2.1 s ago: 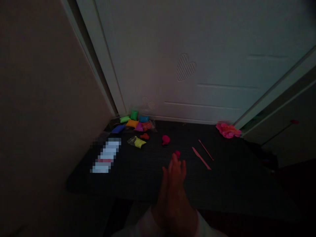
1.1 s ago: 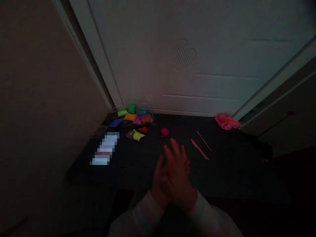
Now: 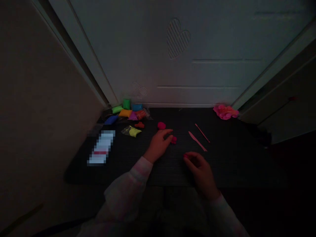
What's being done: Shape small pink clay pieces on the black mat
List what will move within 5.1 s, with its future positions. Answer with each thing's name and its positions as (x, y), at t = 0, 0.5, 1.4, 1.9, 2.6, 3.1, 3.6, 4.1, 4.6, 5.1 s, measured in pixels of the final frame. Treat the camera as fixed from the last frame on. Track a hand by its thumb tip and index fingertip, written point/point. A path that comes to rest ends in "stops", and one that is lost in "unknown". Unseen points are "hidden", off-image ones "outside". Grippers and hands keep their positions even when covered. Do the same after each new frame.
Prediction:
small pink clay figure: (174, 140) (167, 130) (171, 131) (171, 131) (172, 130) stops
tiny pink clay bit: (186, 157) (181, 137) (175, 130) (174, 131) (174, 131) hidden hidden hidden hidden hidden
left hand: (172, 137)/(173, 131) (167, 130)/(168, 125) (168, 131)/(169, 124) (168, 131)/(170, 124) (172, 136)/(172, 124) (172, 135)/(173, 124) (172, 138)/(171, 119) (174, 136)/(172, 123) (169, 130)/(169, 126) (168, 129)/(168, 127)
right hand: (183, 158)/(185, 155) (181, 140)/(183, 137) (176, 133)/(177, 129) (175, 133)/(175, 129) (175, 134)/(174, 130) (175, 133)/(174, 131) (175, 132)/(176, 127) (178, 130)/(177, 125) (174, 133)/(175, 127) (174, 133)/(175, 127)

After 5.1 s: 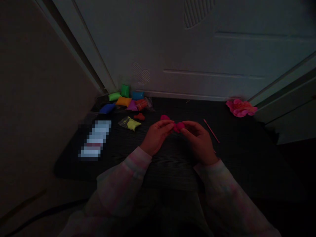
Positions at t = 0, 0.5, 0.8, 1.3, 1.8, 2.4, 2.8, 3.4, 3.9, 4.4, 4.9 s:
small pink clay figure: (179, 126) (180, 127) (181, 127) (181, 127) (166, 133) (172, 131) (179, 126) (183, 124) (179, 128) (178, 129) hidden
left hand: (174, 125)/(174, 122) (175, 127)/(175, 123) (176, 127)/(176, 124) (171, 122)/(177, 117) (156, 115)/(175, 115) (157, 114)/(173, 113) (175, 124)/(177, 120) (168, 121)/(169, 114) (167, 123)/(167, 113) (166, 116)/(167, 113) (165, 118)/(168, 113)
right hand: (181, 130)/(182, 123) (182, 130)/(183, 123) (182, 130)/(184, 123) (182, 129)/(184, 123) (175, 135)/(174, 124) (174, 136)/(173, 128) (182, 130)/(182, 124) (183, 128)/(182, 121) (179, 131)/(176, 123) (183, 118)/(181, 113) (173, 123)/(171, 118)

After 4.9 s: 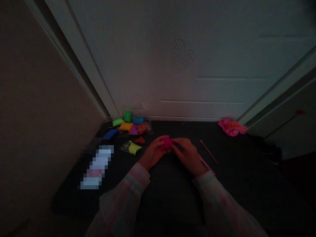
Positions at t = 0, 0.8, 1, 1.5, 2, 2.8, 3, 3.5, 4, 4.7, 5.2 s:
large pink clay lump: (166, 142) (164, 143) (164, 143) (164, 143) (163, 142) (165, 144) (165, 144) (156, 140) (164, 143) (162, 142) (165, 144)
left hand: (165, 142)/(167, 137) (170, 146)/(169, 141) (169, 146)/(168, 141) (169, 146)/(168, 142) (167, 143)/(166, 139) (166, 141)/(164, 140) (168, 144)/(166, 142) (163, 139)/(159, 137) (168, 143)/(165, 141) (166, 141)/(162, 139) (170, 148)/(167, 140)
right hand: (172, 147)/(170, 142) (171, 148)/(168, 146) (171, 148)/(168, 146) (170, 149)/(168, 147) (169, 149)/(168, 144) (172, 146)/(169, 143) (171, 148)/(168, 145) (175, 148)/(174, 146) (171, 148)/(169, 144) (187, 139)/(187, 135) (192, 133)/(187, 135)

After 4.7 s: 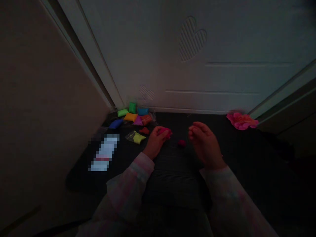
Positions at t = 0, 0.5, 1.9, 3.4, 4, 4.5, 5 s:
left hand: (169, 131)/(165, 130) (172, 138)/(170, 131) (166, 131)/(167, 127) (170, 134)/(169, 128) (167, 132)/(164, 127) (172, 139)/(172, 132) (168, 137)/(170, 132)
right hand: (190, 129)/(191, 125) (197, 123)/(191, 125) (183, 136)/(182, 136) (174, 138)/(175, 136) (189, 132)/(189, 131) (200, 125)/(201, 133) (200, 126)/(196, 128)

